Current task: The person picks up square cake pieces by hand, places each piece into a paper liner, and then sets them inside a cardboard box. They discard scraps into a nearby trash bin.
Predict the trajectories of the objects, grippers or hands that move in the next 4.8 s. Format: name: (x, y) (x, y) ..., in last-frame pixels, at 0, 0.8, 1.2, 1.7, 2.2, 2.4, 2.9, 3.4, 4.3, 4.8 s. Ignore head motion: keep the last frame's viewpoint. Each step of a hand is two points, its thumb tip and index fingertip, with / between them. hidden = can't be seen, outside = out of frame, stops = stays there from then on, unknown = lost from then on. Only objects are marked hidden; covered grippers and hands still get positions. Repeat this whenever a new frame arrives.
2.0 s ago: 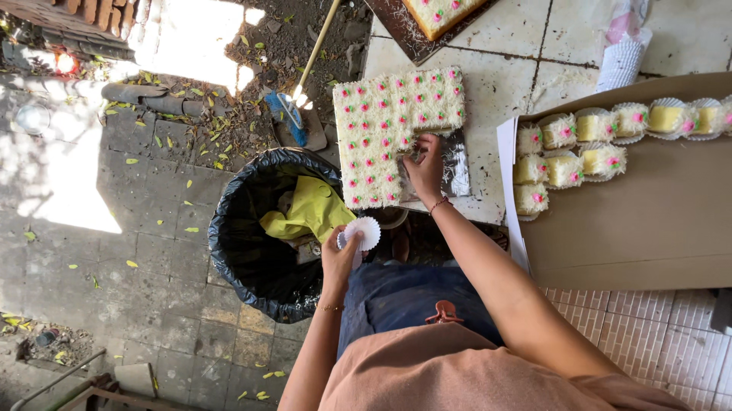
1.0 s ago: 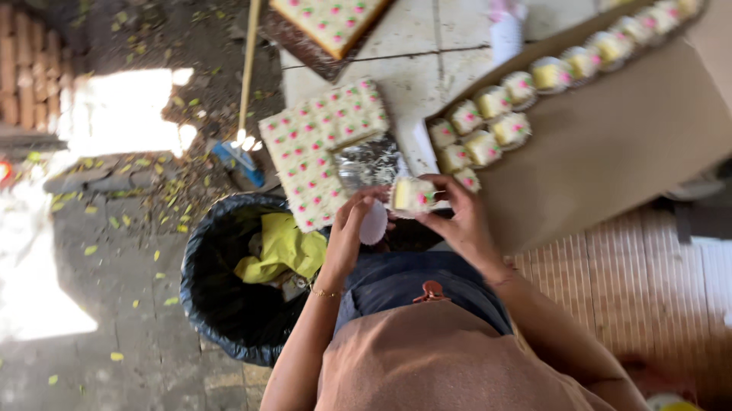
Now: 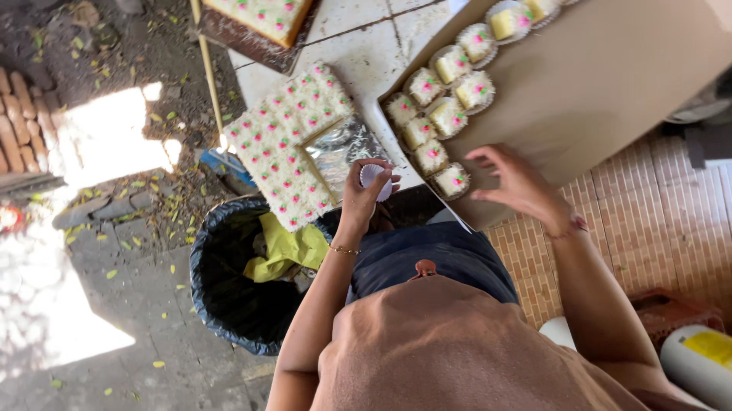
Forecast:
square cake piece with pink flower: (324, 203) (324, 203) (324, 203) (324, 203) (324, 203) (324, 203) (324, 203) (325, 202) (328, 201) (338, 200)
stack of white paper liners: (375, 182) (323, 226) (320, 230) (316, 228) (310, 234) (309, 235) (307, 237) (295, 234) (304, 281) (310, 265)
white fluted paper liner: hidden hidden hidden hidden hidden hidden hidden (363, 201) (322, 253) (331, 226)
left hand: (390, 169)/(383, 163) (325, 218)/(323, 197) (311, 230)/(320, 208) (327, 237)/(308, 194) (312, 249)/(300, 199) (302, 249)/(296, 199) (289, 252)/(284, 200) (282, 238)/(276, 200) (299, 261)/(300, 259) (307, 246)/(306, 240)
right hand: (472, 198)/(470, 156) (337, 225)/(335, 210) (329, 217)/(322, 216) (320, 222)/(318, 222) (317, 236)/(315, 225) (321, 240)/(318, 227) (317, 241)/(317, 229) (337, 212)/(337, 208) (326, 213)/(322, 195) (323, 217)/(324, 198)

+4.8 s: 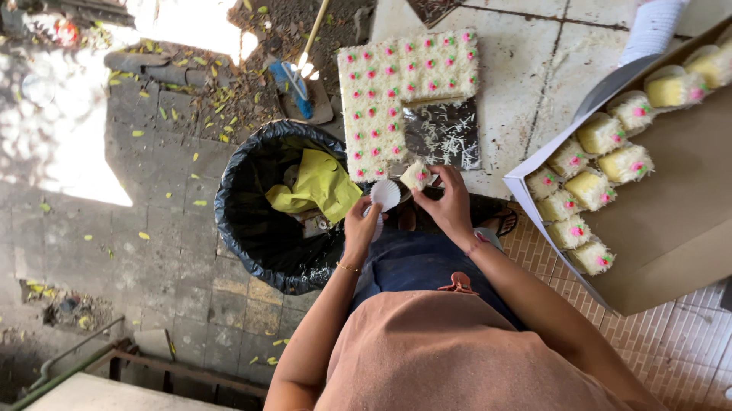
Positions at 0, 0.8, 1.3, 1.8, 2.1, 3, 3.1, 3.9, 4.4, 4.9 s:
square cake piece with pink flower: (416, 176) (713, 266) (665, 291) (642, 294) (549, 240) stops
square cake piece with pink flower: (396, 151) (396, 151) (396, 151) (396, 151) (396, 151) (396, 151) (396, 151) (400, 150) (439, 171) (614, 193)
stack of white paper liners: (373, 225) (535, 230) (537, 229) (538, 225) (531, 210) (428, 212) (387, 228) (356, 224) (417, 203) (513, 189)
white fluted paper liner: (385, 195) (707, 264) (664, 290) (641, 293) (547, 243) stops
white fluted paper liner: hidden hidden hidden hidden hidden hidden (405, 212) (366, 199) (433, 171) (607, 192)
brown cardboard box: (646, 188) (646, 188) (670, 182) (656, 183) (664, 171) stops
left hand: (380, 206)/(379, 199) (583, 225)/(558, 189) (571, 231)/(556, 202) (572, 225)/(557, 198) (559, 215)/(549, 184) (441, 211)/(437, 190) (409, 216)/(400, 215) (363, 208)/(359, 204) (431, 191)/(425, 176) (547, 195)/(536, 163)
right hand: (414, 188)/(426, 170) (709, 292)/outside (678, 318)/(690, 280) (672, 316)/(659, 277) (700, 307)/(684, 265) (444, 212)/(451, 206) (425, 194)/(429, 191) (397, 168)/(411, 147) (436, 189)/(458, 165) (612, 210)/(655, 195)

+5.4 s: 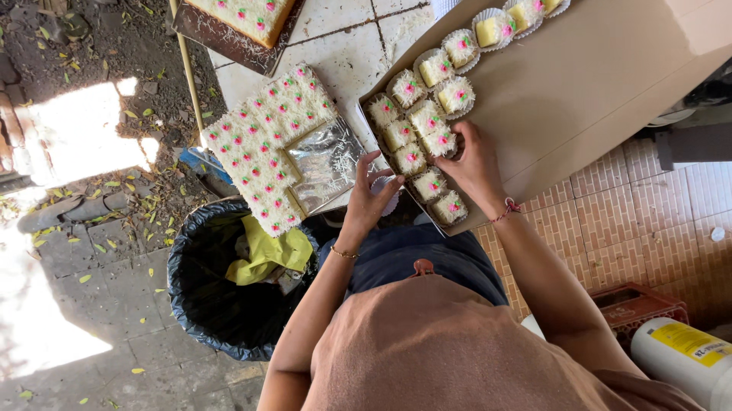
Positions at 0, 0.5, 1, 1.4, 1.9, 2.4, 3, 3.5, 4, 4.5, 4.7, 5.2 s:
square cake piece with pink flower: (281, 175) (281, 175) (281, 175) (281, 179) (281, 183) (290, 184) (435, 166) (465, 173) (456, 167) stops
stack of white paper liners: (384, 194) (348, 207) (299, 239) (265, 281) (264, 281) (268, 264) (351, 204) (389, 188) (364, 196) (324, 229) (310, 237) (307, 231)
white fluted paper liner: hidden hidden (311, 227) (278, 263) (276, 260) (277, 238) (424, 168) (464, 176) (454, 172) stops
left hand: (405, 176)/(381, 149) (361, 193)/(359, 184) (309, 226)/(300, 219) (270, 268)/(266, 269) (267, 271)/(264, 269) (268, 255)/(264, 250) (365, 186)/(360, 168) (406, 172)/(380, 154) (376, 177)/(372, 177) (329, 222)/(325, 195) (317, 228)/(308, 201) (309, 239)/(301, 196)
right hand: (437, 157)/(455, 129) (440, 175)/(446, 151) (313, 222)/(312, 215) (281, 199)/(281, 177) (284, 200)/(279, 181) (283, 208)/(288, 184) (429, 196)/(444, 155) (482, 186)/(473, 158) (486, 184)/(489, 147) (340, 228)/(335, 217) (325, 230)/(319, 221) (317, 240)/(308, 224)

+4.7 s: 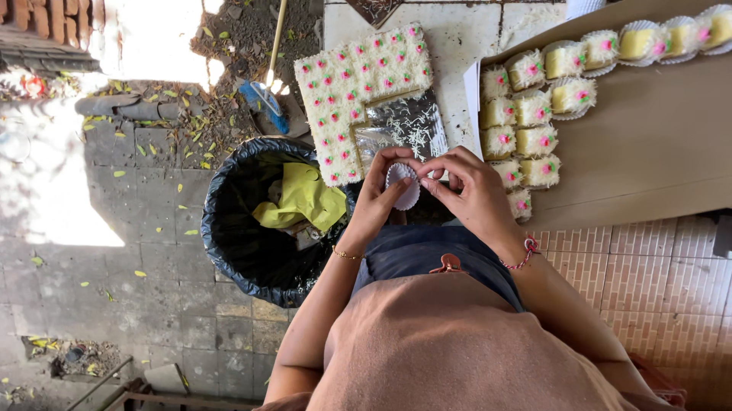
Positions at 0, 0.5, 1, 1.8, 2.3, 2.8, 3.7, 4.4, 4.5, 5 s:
square cake piece with pink flower: (355, 114) (355, 114) (355, 114) (355, 114) (355, 114) (368, 124) (583, 203) (537, 185) stops
stack of white paper liners: (401, 186) (400, 179) (384, 184) (334, 206) (323, 230) (326, 204) (486, 173) (450, 159) (448, 163) (402, 181)
white fluted paper liner: hidden hidden hidden (350, 193) (333, 211) (336, 175) (576, 205) (534, 191) stops
left hand: (410, 180)/(409, 150) (397, 188)/(405, 143) (390, 168)/(386, 141) (343, 188)/(342, 193) (323, 215)/(320, 210) (329, 188)/(329, 182) (515, 149)/(483, 131) (465, 145)/(462, 142) (462, 147)/(457, 147) (404, 174)/(404, 149)
right hand: (421, 183)/(420, 171) (406, 191)/(407, 172) (405, 182)/(406, 169) (364, 154)/(369, 146) (346, 127)/(357, 103) (359, 137)/(372, 117) (614, 224)/(611, 194) (601, 210)/(614, 170) (605, 193)/(608, 167) (415, 187)/(415, 170)

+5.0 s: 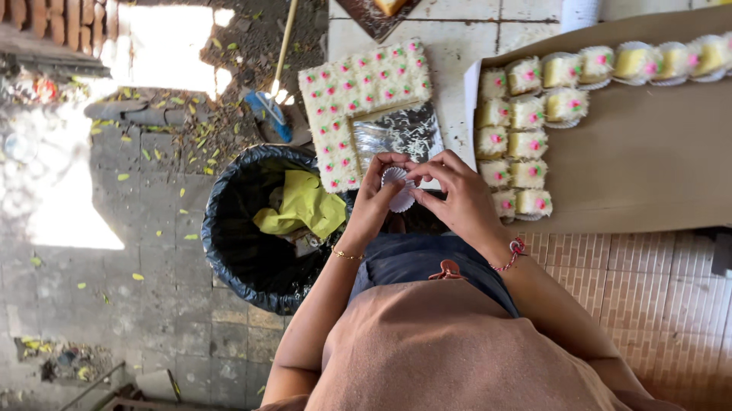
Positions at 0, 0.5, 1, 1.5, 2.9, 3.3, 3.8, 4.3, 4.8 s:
square cake piece with pink flower: (351, 182) (351, 182) (351, 182) (351, 182) (351, 182) (346, 178) (353, 176) (406, 162) (585, 136)
stack of white paper liners: (398, 188) (377, 194) (373, 193) (389, 196) (348, 242) (327, 254) (332, 242) (385, 194) (467, 161)
white fluted paper liner: hidden hidden hidden hidden (348, 214) (325, 229) (332, 216) (398, 164) (585, 135)
left hand: (400, 182)/(400, 158) (379, 193)/(380, 162) (369, 191)/(377, 171) (387, 200)/(390, 159) (345, 212)/(353, 210) (321, 228)/(326, 228) (325, 216)/(327, 216) (390, 165)/(392, 158) (492, 161)/(481, 141)
right hand: (410, 194)/(410, 178) (399, 189)/(398, 178) (389, 191)/(387, 184) (388, 194)/(393, 186) (351, 225)/(349, 219) (347, 189)/(353, 170) (349, 191)/(357, 172) (403, 181)/(419, 152) (588, 165)/(617, 130)

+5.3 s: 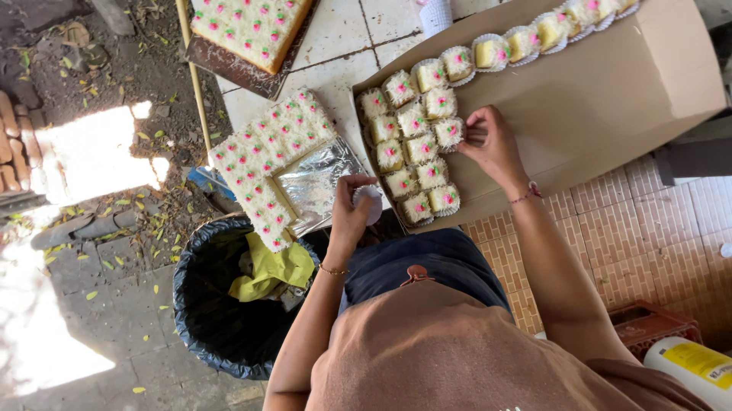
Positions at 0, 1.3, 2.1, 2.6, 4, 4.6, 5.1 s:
square cake piece with pink flower: (279, 219) (279, 219) (279, 219) (279, 217) (477, 157) (450, 154) (450, 154)
stack of white paper liners: (367, 203) (290, 244) (278, 288) (271, 309) (370, 193) (349, 197) (324, 223)
white fluted paper liner: hidden hidden (292, 273) (282, 295) (472, 161) (452, 161) hidden
left hand: (368, 199)/(365, 180) (299, 233)/(297, 216) (284, 275)/(283, 276) (277, 298)/(274, 297) (388, 194)/(376, 163) (364, 187)/(361, 182) (339, 214)/(333, 197)
right hand: (456, 148)/(470, 126) (342, 225)/(337, 215) (295, 253)/(296, 244) (287, 222)/(284, 209) (484, 176)/(488, 142) (469, 172)/(486, 136) (388, 203)/(383, 185)

